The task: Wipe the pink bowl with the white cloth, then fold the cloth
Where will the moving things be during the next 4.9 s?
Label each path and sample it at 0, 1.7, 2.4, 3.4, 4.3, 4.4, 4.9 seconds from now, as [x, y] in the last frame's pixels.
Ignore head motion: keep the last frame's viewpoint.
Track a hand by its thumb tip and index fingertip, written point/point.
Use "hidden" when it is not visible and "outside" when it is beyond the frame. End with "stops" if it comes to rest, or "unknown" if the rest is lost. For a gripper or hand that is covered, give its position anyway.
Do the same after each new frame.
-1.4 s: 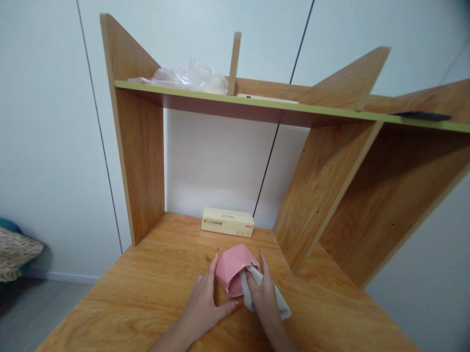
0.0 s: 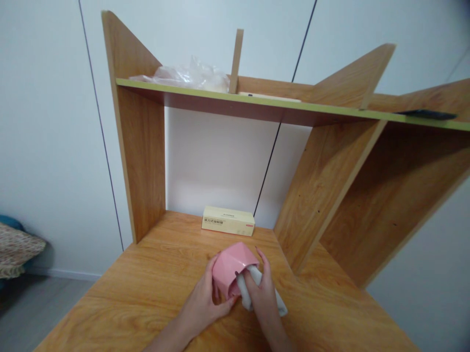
pink bowl: [234, 269] [230, 272] [229, 273] [229, 279] [231, 276] [231, 275] [230, 270]
white cloth: [254, 286] hidden [251, 281] [266, 289] [265, 290] [265, 290] [248, 287]
left hand: [233, 298]/[220, 256] [224, 294]/[217, 254] [221, 295]/[218, 253] [221, 294]/[221, 256] [226, 293]/[221, 256] [225, 288]/[218, 253] [226, 284]/[218, 259]

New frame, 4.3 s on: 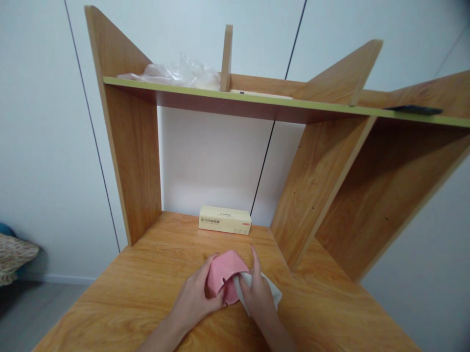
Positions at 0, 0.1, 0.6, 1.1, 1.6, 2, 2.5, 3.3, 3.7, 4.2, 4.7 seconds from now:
pink bowl: [227, 276] [226, 274] [226, 269] [227, 275] [223, 276] [226, 275] [228, 267] [227, 273] [225, 271] [228, 270] [217, 268]
white cloth: [261, 288] [261, 288] [244, 285] [250, 287] [244, 282] [246, 287] [243, 287] [247, 289] [243, 285] [247, 288] [248, 280]
left hand: [222, 293]/[217, 256] [221, 288]/[214, 253] [222, 284]/[214, 259] [221, 287]/[214, 255] [216, 285]/[211, 253] [222, 288]/[212, 250] [225, 291]/[209, 257] [220, 288]/[213, 252] [219, 292]/[212, 253] [224, 289]/[213, 252] [212, 266]/[205, 256]

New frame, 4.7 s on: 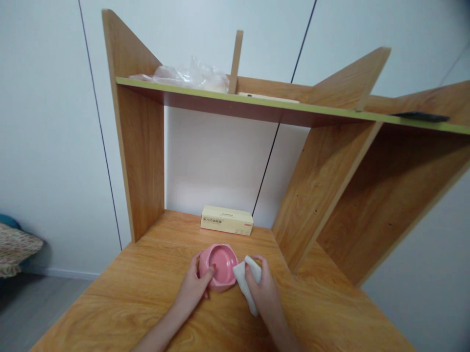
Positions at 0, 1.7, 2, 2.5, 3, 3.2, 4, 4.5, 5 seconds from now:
pink bowl: [219, 267] hidden [265, 263] stops
white cloth: [249, 280] [217, 317] [217, 317] [218, 319] [212, 313] [207, 305] [220, 287] [213, 292] [215, 296]
left hand: [213, 265]/[207, 255] [210, 262]/[212, 256] [216, 271]/[218, 278] [220, 296]/[220, 295] [213, 284]/[209, 280] [205, 264]/[200, 263] [186, 247]/[184, 248] [177, 250]/[175, 249] [205, 290]/[212, 284]

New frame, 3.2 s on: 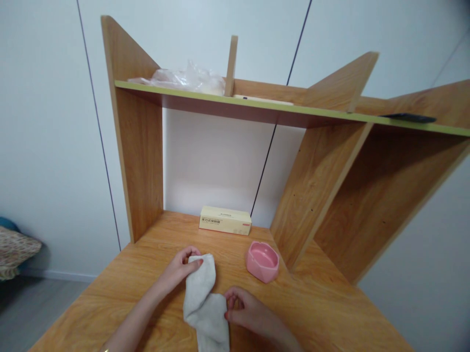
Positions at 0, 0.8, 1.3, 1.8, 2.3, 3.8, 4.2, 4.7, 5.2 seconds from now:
white cloth: [206, 303] [219, 286] [212, 291] [214, 295] [231, 288] [217, 275] [220, 287] [210, 285] [210, 285]
left hand: [203, 262]/[199, 262] [185, 247]/[183, 248] [176, 250]/[174, 249] [204, 289]/[210, 283] [215, 308]/[229, 296] [201, 264]/[204, 261] [206, 257]/[210, 263] stops
right hand: [229, 319]/[223, 307] [235, 287]/[241, 284] [235, 297]/[237, 293] [244, 305]/[247, 301] [260, 278]/[262, 273] [237, 281]/[228, 281] [234, 258]/[226, 256] [231, 260]/[227, 254] [227, 260]/[226, 257]

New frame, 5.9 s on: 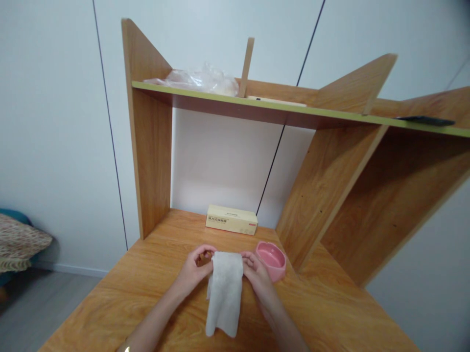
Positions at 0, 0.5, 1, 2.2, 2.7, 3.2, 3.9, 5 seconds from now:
white cloth: [225, 291] [212, 280] [218, 280] [245, 294] [266, 303] [282, 310] [282, 298] [282, 298]
left hand: [218, 261]/[217, 253] [209, 252]/[208, 249] [210, 251]/[208, 250] [211, 254]/[213, 248] [215, 257]/[219, 255] [216, 259]/[220, 257] [216, 263]/[219, 263] [213, 279]/[222, 264]
right hand: [238, 260]/[239, 259] [229, 276]/[228, 271] [230, 267]/[228, 266] [255, 282]/[256, 285] unknown

